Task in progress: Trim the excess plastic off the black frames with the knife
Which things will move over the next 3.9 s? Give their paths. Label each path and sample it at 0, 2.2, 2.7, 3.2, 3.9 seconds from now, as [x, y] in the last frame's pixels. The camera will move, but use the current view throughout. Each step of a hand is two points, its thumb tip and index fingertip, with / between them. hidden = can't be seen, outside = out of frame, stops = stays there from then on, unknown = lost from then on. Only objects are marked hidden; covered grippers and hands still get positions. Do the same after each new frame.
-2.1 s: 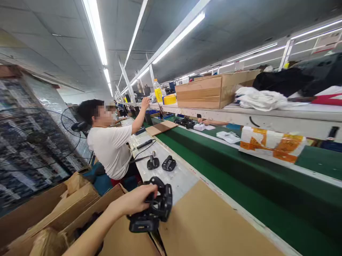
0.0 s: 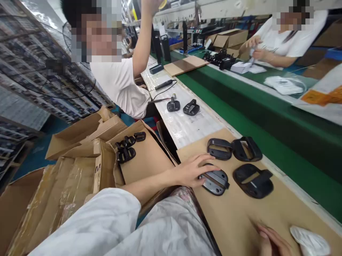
bunch of black plastic frames: [126, 149] [130, 144] [133, 142] [131, 150] [206, 136]
left hand: [206, 177]/[220, 169] [134, 148]/[130, 137] [136, 145]/[134, 139] [131, 149]/[128, 148] [191, 136]/[197, 130]

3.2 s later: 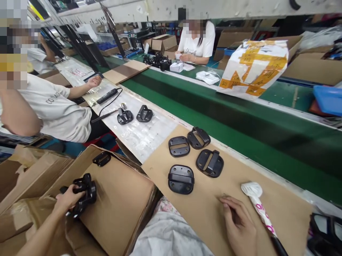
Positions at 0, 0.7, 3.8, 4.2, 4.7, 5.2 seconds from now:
bunch of black plastic frames: [82, 194] [156, 144] [166, 143] stops
black plastic frame with handle: hidden hidden hidden [259, 182] [252, 181] [258, 192]
black plastic strip: hidden hidden outside outside [249, 194] hidden
left hand: [84, 190]/[79, 192] [149, 147]/[154, 137] unknown
right hand: [225, 204]/[220, 202] [227, 205]/[221, 203] outside outside [256, 205]/[243, 191] [260, 217]/[242, 199]

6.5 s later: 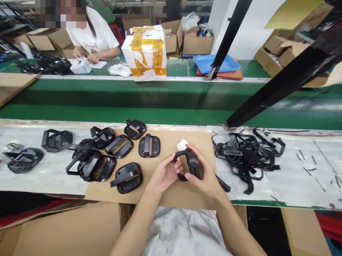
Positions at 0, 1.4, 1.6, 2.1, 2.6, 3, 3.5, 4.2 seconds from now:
hammer with white wrapped head: [216, 178] [216, 178] [216, 178] [216, 178] [216, 178] [216, 178] [200, 165] [201, 162]
black plastic frame with handle: [189, 165] [186, 169] [187, 167] [188, 159] [188, 158] [181, 157] [176, 136] [180, 144]
left hand: [176, 152]/[178, 161] [174, 154]/[175, 164] [172, 152]/[177, 164] [173, 163]/[177, 171] [174, 154]/[176, 167] [169, 141]/[173, 154] [167, 125]/[165, 138] [175, 135]/[172, 147]
right hand: [184, 173]/[187, 146] [184, 177]/[184, 149] [185, 175]/[186, 149] [189, 160]/[193, 140] [187, 163]/[189, 139] [177, 175]/[188, 139] [201, 171]/[199, 170] [206, 171]/[199, 169]

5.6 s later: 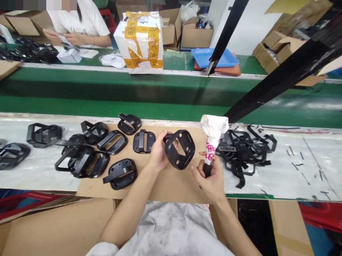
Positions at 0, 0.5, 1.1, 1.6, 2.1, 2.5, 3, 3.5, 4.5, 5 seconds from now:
hammer with white wrapped head: [209, 155] [198, 144] [192, 157] [202, 152] [192, 158] [196, 159] [190, 156] stops
black plastic frame with handle: [179, 149] [184, 145] [176, 136] [176, 137] [175, 137] [178, 133] [188, 148] [187, 153] [46, 157] [4, 133]
left hand: [168, 126]/[168, 141] [181, 154]/[180, 153] [173, 128]/[171, 139] [174, 129]/[170, 140] [172, 126]/[168, 138] [159, 121]/[164, 132] [169, 133]/[173, 144] [167, 142]/[169, 157] [21, 164]/[31, 159] outside
right hand: [192, 165]/[197, 157] [187, 151]/[188, 153] [195, 163]/[191, 157] [200, 162]/[195, 157] [194, 164]/[191, 159] [197, 162]/[195, 157] [199, 170]/[199, 131] [193, 167]/[192, 137] [174, 170]/[173, 168] unknown

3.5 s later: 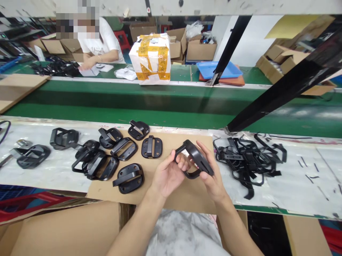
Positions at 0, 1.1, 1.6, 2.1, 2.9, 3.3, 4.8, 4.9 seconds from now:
black plastic frame with handle: [193, 159] [72, 158] [35, 136] [45, 134] stops
black plastic frame with handle: [139, 129] [139, 129] [139, 129] [139, 129] [158, 163] [170, 184] [183, 166] [184, 169]
black plastic strip: hidden hidden hidden hidden hidden [223, 133] [182, 150] [184, 155]
left hand: [175, 148]/[177, 162] [51, 163]/[57, 159] [27, 132]/[21, 131] [78, 115]/[83, 110] unknown
right hand: [200, 172]/[198, 144] [180, 177]/[179, 175] unknown

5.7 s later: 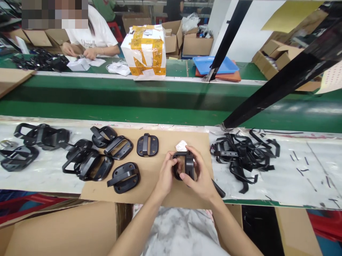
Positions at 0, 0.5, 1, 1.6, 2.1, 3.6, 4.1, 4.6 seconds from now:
hammer with white wrapped head: [211, 181] [211, 181] [211, 181] [211, 181] [211, 181] [211, 181] [205, 165] [198, 159]
black plastic frame with handle: [184, 166] [185, 165] [186, 169] [194, 160] [193, 160] [178, 154] [175, 140] [177, 142]
left hand: [178, 158]/[179, 158] [181, 154]/[182, 155] [175, 153]/[177, 164] [177, 162]/[183, 168] [178, 161]/[182, 168] [171, 136]/[169, 149] [169, 130]/[167, 141] [173, 133]/[170, 144]
right hand: [180, 172]/[186, 147] [180, 171]/[188, 148] [186, 176]/[184, 149] [198, 161]/[198, 141] [194, 162]/[194, 138] [184, 171]/[192, 146] [205, 166]/[204, 173] [199, 164]/[196, 169]

